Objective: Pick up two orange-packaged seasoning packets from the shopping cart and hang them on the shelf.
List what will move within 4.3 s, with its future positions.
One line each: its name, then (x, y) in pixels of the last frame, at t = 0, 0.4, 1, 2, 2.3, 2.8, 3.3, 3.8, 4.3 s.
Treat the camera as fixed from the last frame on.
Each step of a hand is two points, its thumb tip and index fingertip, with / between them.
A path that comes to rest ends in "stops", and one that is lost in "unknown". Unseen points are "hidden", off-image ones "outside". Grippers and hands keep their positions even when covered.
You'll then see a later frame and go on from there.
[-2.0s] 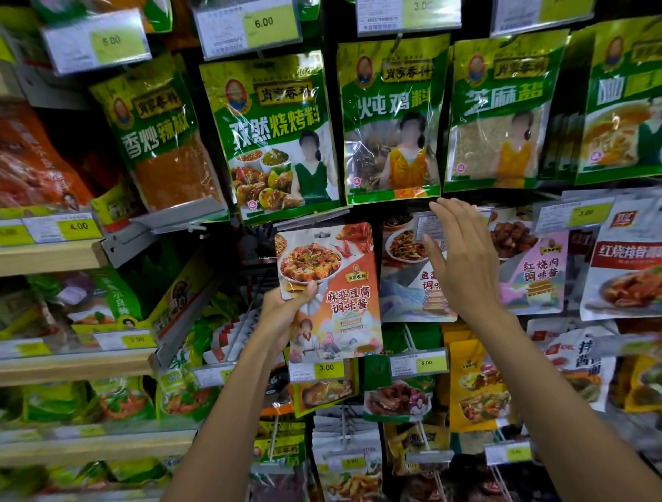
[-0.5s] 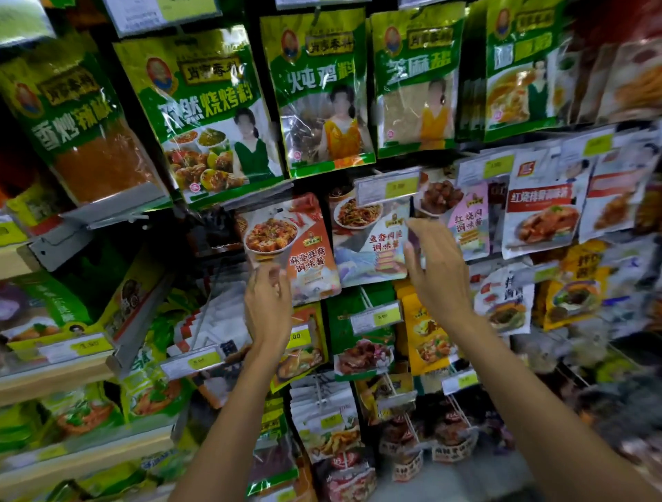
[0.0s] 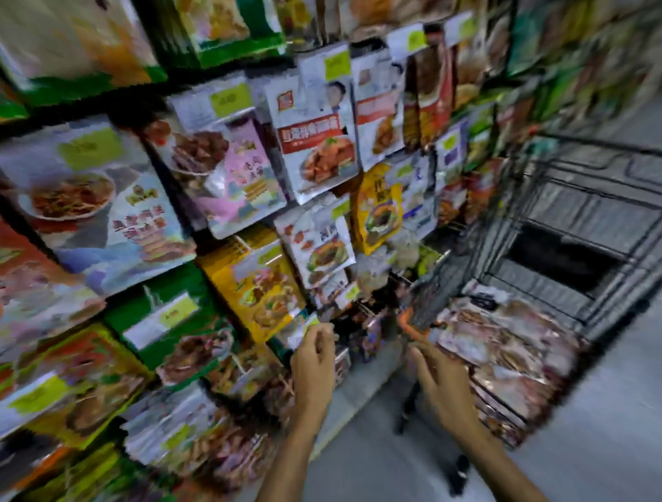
orange mapo tofu seasoning packet: (517, 391) (517, 391) (512, 385) (499, 374) (495, 323) (461, 310) (460, 317) (463, 316) (469, 301)
orange mapo tofu seasoning packet: hidden (520, 334) (520, 334) (520, 334) (520, 334) (520, 334) (513, 358) (512, 353) (529, 332)
left hand: (325, 328)/(335, 329) (424, 306)/(426, 310) (443, 274)/(432, 262) (439, 274)/(436, 268) (460, 264)/(454, 259) (467, 297)/(465, 297) (468, 302)/(453, 304) (468, 312)/(459, 305) (475, 292)/(464, 295)
right hand: (411, 352)/(404, 351) (521, 352)/(510, 352) (518, 374)/(527, 384) (505, 365)/(512, 376) (506, 316)/(508, 322) (512, 333)/(517, 339) (513, 358)/(540, 374) (512, 357)/(519, 363) (528, 337)/(533, 342)

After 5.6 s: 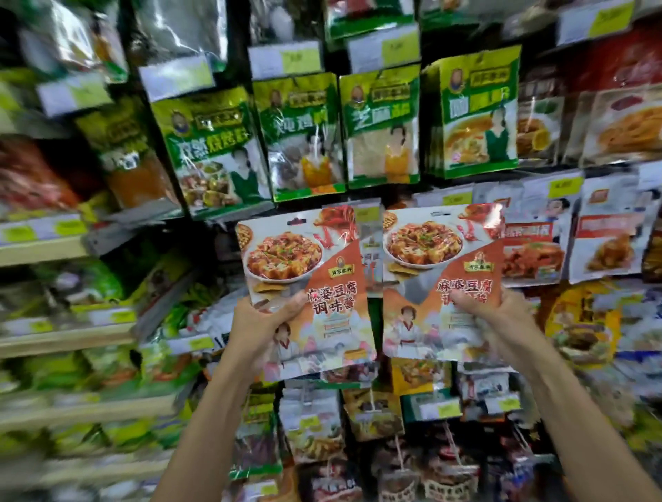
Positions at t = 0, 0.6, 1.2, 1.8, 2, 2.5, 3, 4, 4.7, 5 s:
orange mapo tofu seasoning packet: (307, 291) (265, 288) (271, 278) (268, 271) (254, 267) (254, 267) hidden hidden hidden hidden
orange mapo tofu seasoning packet: (443, 283) (352, 274) (340, 261) (325, 276) (310, 282) (270, 290) (265, 282) (266, 274) (271, 269) (272, 267)
left hand: (307, 301)/(295, 309) (264, 292)/(258, 296) (270, 278)/(261, 288) (260, 279)/(252, 292) (237, 281)/(222, 273) (270, 279)/(269, 278) (260, 271)/(260, 268) (263, 263)/(263, 267) (268, 259)/(262, 269) (258, 272)/(240, 277)
right hand: (452, 296)/(450, 287) (363, 284)/(367, 281) (352, 270)/(354, 263) (335, 285)/(340, 279) (319, 290)/(324, 283) (283, 297)/(287, 291) (339, 214)/(343, 191) (344, 212)/(352, 196) (342, 220)/(352, 196) (352, 243)/(361, 219)

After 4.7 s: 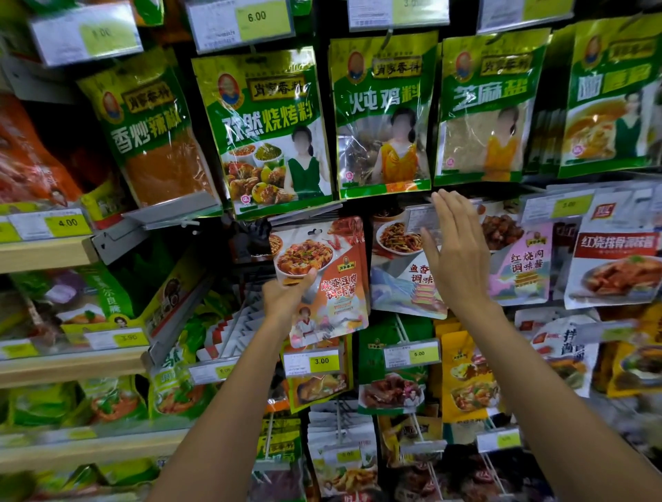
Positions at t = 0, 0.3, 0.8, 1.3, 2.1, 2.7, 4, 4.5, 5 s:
left hand: (317, 269)/(307, 280) (306, 285)/(281, 291) (516, 433)/(523, 448) outside outside outside outside outside outside
right hand: (426, 225)/(441, 195) (442, 255)/(455, 225) (634, 493)/(611, 489) outside outside outside outside outside outside

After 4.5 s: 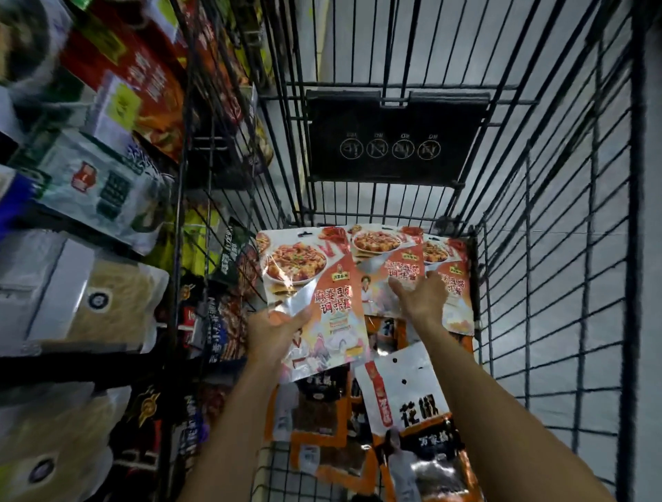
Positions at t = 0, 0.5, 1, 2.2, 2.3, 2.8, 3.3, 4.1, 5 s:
orange mapo tofu seasoning packet: (313, 300) (308, 298) (296, 306) hidden hidden hidden hidden hidden hidden
orange mapo tofu seasoning packet: (388, 269) (391, 274) (426, 290) hidden hidden hidden hidden hidden hidden
left hand: (314, 307)/(289, 321) (310, 299)/(287, 311) (300, 327)/(289, 336) unknown
right hand: (389, 277)/(424, 277) (382, 284)/(392, 285) (420, 310)/(430, 304) unknown

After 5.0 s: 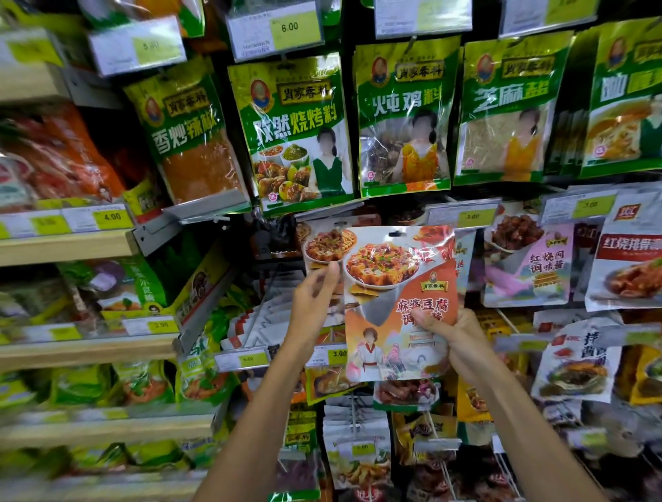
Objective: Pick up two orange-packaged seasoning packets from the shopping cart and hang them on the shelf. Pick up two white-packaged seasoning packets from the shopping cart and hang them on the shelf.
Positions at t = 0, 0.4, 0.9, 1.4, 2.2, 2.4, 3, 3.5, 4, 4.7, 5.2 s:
orange mapo tofu seasoning packet: (400, 303) (368, 307) (345, 285) (340, 280) (347, 271) (347, 271) hidden hidden hidden hidden hidden
left hand: (338, 267)/(347, 272) (355, 276)/(352, 293) (331, 257)/(333, 267) (328, 253)/(325, 268) (322, 284)/(308, 280) (440, 339)/(440, 340) outside outside outside outside outside
right hand: (411, 317)/(407, 308) (398, 301)/(398, 299) (446, 215)/(452, 193) (443, 217)/(456, 193) (494, 300)/(498, 279) (600, 397)/(582, 383) outside outside outside outside outside

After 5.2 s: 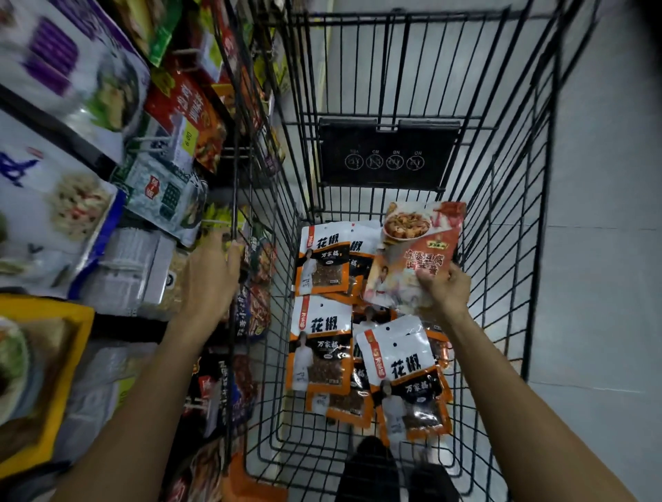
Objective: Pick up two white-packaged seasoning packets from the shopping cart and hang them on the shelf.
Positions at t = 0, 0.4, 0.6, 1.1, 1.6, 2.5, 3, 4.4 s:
orange mapo tofu seasoning packet: (415, 256) (366, 303) (337, 330) (297, 333) (299, 342) outside hidden hidden
white Sichuan peppercorn packet: (403, 378) (403, 378) (403, 378) (397, 374) (400, 392) outside hidden hidden
left hand: (235, 237)/(228, 229) (350, 299)/(344, 292) (339, 341)/(334, 330) (301, 336)/(295, 336) (306, 341)/(286, 342) outside unknown
right hand: (423, 268)/(426, 270) (385, 333)/(386, 319) (362, 347)/(362, 343) (404, 383)/(431, 368) (401, 410)/(415, 387) outside/(370, 455) unknown

